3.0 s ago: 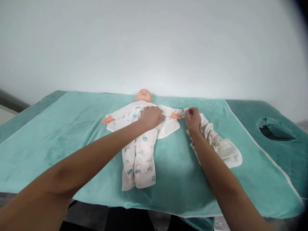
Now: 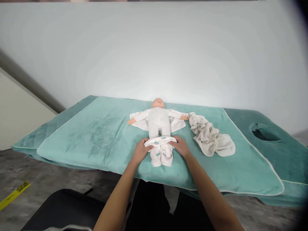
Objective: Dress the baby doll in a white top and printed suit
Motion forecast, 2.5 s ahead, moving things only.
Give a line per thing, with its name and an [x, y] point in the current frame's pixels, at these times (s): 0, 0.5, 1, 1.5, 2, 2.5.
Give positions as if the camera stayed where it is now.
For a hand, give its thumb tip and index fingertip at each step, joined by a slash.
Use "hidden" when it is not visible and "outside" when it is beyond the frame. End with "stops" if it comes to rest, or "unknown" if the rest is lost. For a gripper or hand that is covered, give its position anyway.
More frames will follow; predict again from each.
white pants with teal print: [161, 151] [161, 153] [163, 156] [162, 174] [150, 178] [144, 155]
left hand: [153, 145]/[151, 142] [156, 167]/[151, 143] [161, 165]/[155, 146] [156, 180]/[159, 170] [134, 156]/[135, 151] [143, 123]/[141, 119]
right hand: [169, 141]/[173, 144] [168, 161]/[169, 144] [169, 163]/[170, 149] [166, 189]/[165, 183] [160, 166]/[158, 159] [151, 121]/[149, 115]

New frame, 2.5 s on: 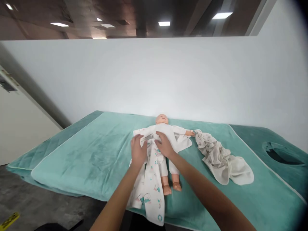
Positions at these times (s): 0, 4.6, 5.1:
right hand: [156, 139]/[155, 132] [190, 154]/[189, 159] [190, 155]/[189, 160]

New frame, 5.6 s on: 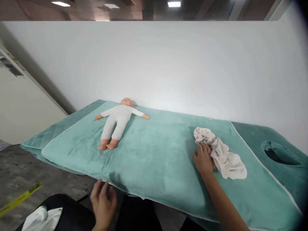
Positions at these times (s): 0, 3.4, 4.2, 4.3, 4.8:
cream printed long-sleeved baby top: [211, 144] [169, 124] [160, 131] [160, 134] [178, 167]
left hand: [117, 186]/[112, 177] [159, 126]/[166, 125] [164, 133]/[164, 127] [165, 137]/[165, 128] [166, 136]/[169, 133]

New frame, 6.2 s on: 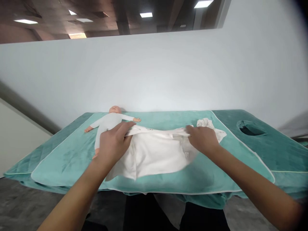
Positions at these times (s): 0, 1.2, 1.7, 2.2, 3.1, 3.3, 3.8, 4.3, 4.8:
cream printed long-sleeved baby top: [156, 151] [151, 132] [157, 143] [157, 133] stops
left hand: [127, 130]/[133, 123] [125, 124]/[126, 122] [133, 129]/[131, 130] [145, 122]/[141, 121] [162, 145]/[162, 144] [162, 142]/[161, 144] [143, 142]/[141, 139] [138, 145]/[140, 144] [141, 144]/[142, 142]
right hand: [190, 135]/[190, 134] [182, 126]/[178, 122] [183, 130]/[184, 131] [171, 122]/[173, 121] [184, 122]/[184, 120] [179, 131]/[181, 128] [180, 133]/[181, 130] [183, 135]/[182, 132] [174, 141]/[173, 141]

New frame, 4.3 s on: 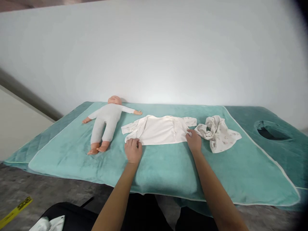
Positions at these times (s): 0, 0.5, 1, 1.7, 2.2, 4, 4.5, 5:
baby doll: [109, 115] [109, 115] [109, 115] [109, 115] [109, 115] [122, 115] [167, 129] [168, 129]
cream printed long-sleeved baby top: [160, 130] [159, 130] [159, 130] [158, 130] [156, 130] [144, 129] stops
left hand: [137, 142]/[140, 141] [141, 141]/[142, 139] [141, 141]/[143, 139] [142, 141]/[142, 137] [143, 141]/[144, 139] [113, 119]/[119, 121] [162, 133]/[162, 131] [144, 119]/[143, 120]
right hand: [189, 134]/[188, 131] [178, 140]/[177, 141] [177, 141]/[177, 143] [166, 126]/[166, 123] [166, 120]/[164, 119] [126, 109]/[127, 108] [175, 121]/[170, 125] unknown

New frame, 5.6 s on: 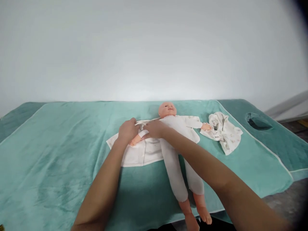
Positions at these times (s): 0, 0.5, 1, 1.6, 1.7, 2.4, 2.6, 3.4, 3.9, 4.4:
baby doll: [174, 135] [178, 134] [169, 133] [158, 131] [154, 131] [154, 129] [154, 131] [155, 131] [155, 133] [152, 132]
cream printed long-sleeved baby top: [149, 148] [148, 146] [149, 148] [136, 142] [134, 140] [141, 120] [145, 114] [148, 124] [144, 137] [145, 138]
left hand: [137, 126]/[136, 126] [135, 123]/[133, 124] [147, 125]/[143, 126] [137, 114]/[136, 118] [136, 114]/[136, 117] [168, 136]/[172, 124] [160, 124]/[163, 125] [158, 146]/[153, 152] [117, 144]/[113, 137] [131, 136]/[134, 125]
right hand: [142, 138]/[146, 134] [144, 130]/[148, 127] unknown

